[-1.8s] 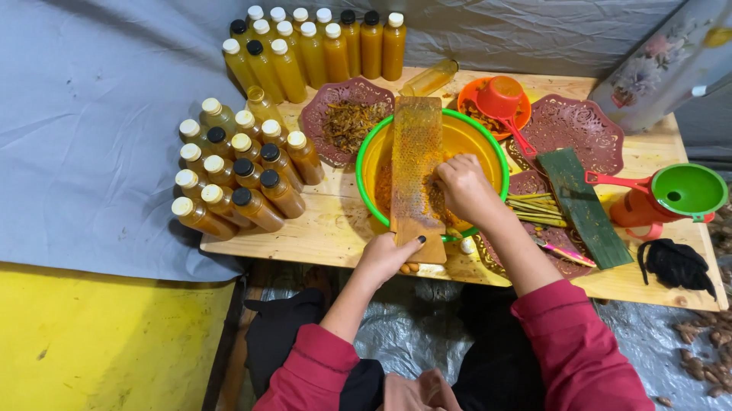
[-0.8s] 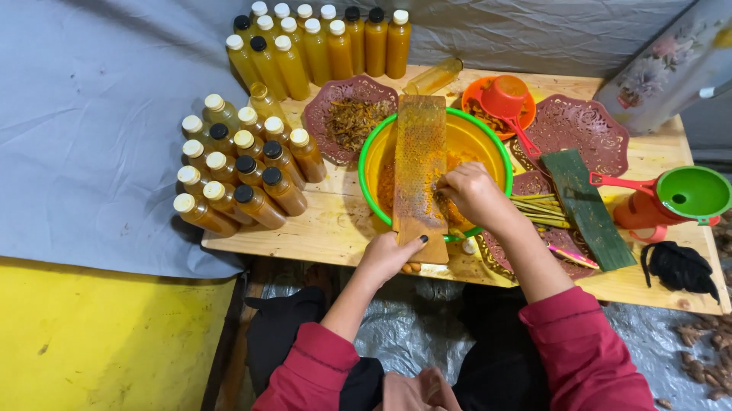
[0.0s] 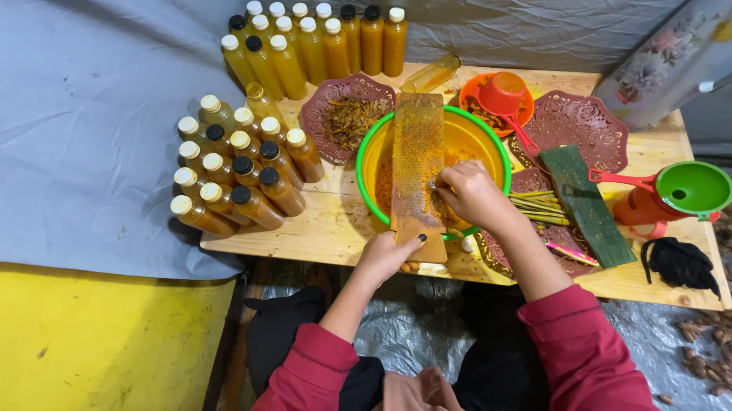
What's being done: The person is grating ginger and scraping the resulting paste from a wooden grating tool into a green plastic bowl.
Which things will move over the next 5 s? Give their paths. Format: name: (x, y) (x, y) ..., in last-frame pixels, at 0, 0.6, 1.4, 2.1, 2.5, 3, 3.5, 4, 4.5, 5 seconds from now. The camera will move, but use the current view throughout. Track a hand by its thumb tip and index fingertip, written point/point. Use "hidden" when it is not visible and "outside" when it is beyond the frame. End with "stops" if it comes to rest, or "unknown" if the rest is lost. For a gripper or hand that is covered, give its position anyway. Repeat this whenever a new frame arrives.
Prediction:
right hand: (440, 191)/(442, 187) (430, 193)/(437, 197) (430, 194)/(437, 197) (439, 181)/(443, 187) (448, 184)/(452, 183) (431, 196)/(439, 196) (429, 217)/(435, 215) (430, 191)/(437, 191) (448, 169)/(452, 168) (436, 172)/(441, 170)

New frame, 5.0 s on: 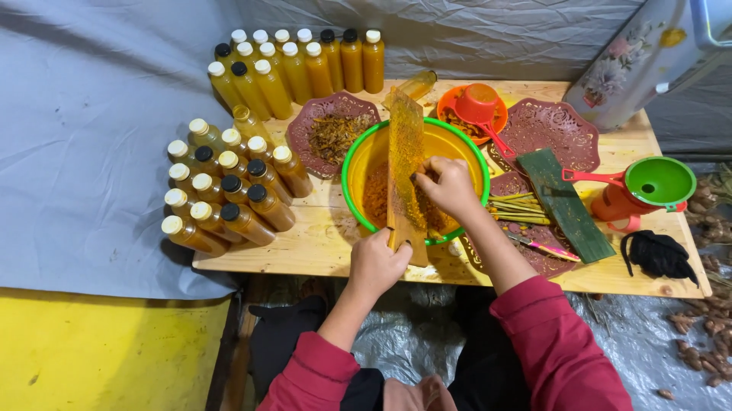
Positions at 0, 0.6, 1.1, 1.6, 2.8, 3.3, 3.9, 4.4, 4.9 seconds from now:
right hand: (418, 178)/(423, 176) (422, 191)/(429, 189) (436, 189)/(442, 187) (434, 211)/(441, 208) (434, 175)/(435, 173) (438, 175)/(438, 174) (435, 174)/(436, 175) (428, 183)/(428, 184) (427, 192)/(426, 194)

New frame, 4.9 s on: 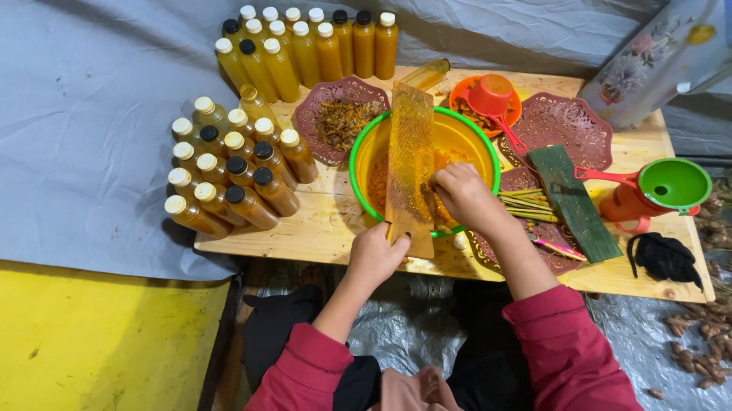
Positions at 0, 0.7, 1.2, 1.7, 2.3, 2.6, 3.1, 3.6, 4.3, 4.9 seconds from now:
small piece of ginger root: (431, 185) (423, 194) (423, 190) (423, 202) (424, 186) (428, 188) (425, 192) (423, 192) (424, 196) (427, 185)
right hand: (436, 185)/(436, 187) (427, 197)/(425, 192) (427, 193)/(426, 190) (423, 206)/(427, 205) (429, 188)/(431, 185) (430, 189)/(432, 189) (428, 194)/(428, 193) (424, 201)/(429, 197) (430, 202)/(435, 202) (429, 187)/(435, 186)

